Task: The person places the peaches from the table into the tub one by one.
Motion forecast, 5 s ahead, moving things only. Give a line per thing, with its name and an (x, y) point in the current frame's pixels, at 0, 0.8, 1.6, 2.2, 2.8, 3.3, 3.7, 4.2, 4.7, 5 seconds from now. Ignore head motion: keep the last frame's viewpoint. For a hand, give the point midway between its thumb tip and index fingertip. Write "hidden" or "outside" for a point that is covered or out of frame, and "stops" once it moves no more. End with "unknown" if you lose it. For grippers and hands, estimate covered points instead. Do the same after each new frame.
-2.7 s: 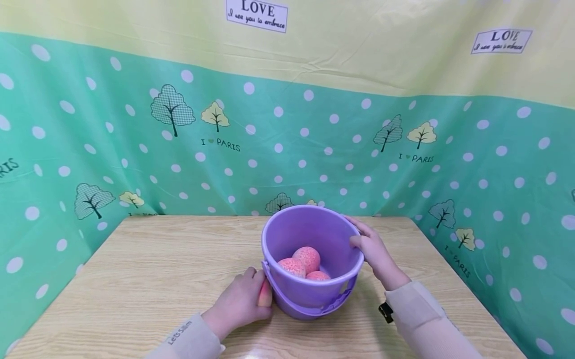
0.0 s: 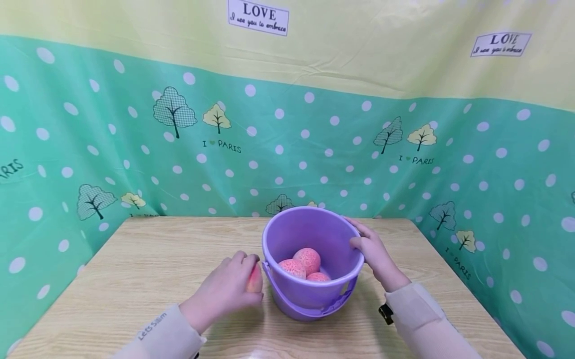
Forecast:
yellow-pink peach: (251, 278) (247, 272) (245, 265) (247, 259) (249, 250) (253, 241) (262, 236) (284, 234) (301, 236) (309, 239)
left hand: (253, 279) (249, 275) (245, 272) (245, 265) (249, 255) (259, 246) (267, 239) (290, 234) (309, 237) (316, 238)

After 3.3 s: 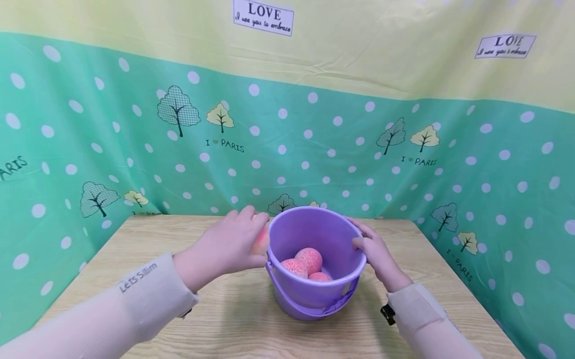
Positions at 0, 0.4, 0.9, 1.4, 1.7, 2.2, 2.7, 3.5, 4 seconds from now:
yellow-pink peach: (257, 240) (266, 235) (287, 233) (304, 236) (312, 239) (318, 239) (317, 241) (332, 260) (332, 260)
left hand: (262, 245) (271, 239) (293, 233) (312, 237) (318, 238) stops

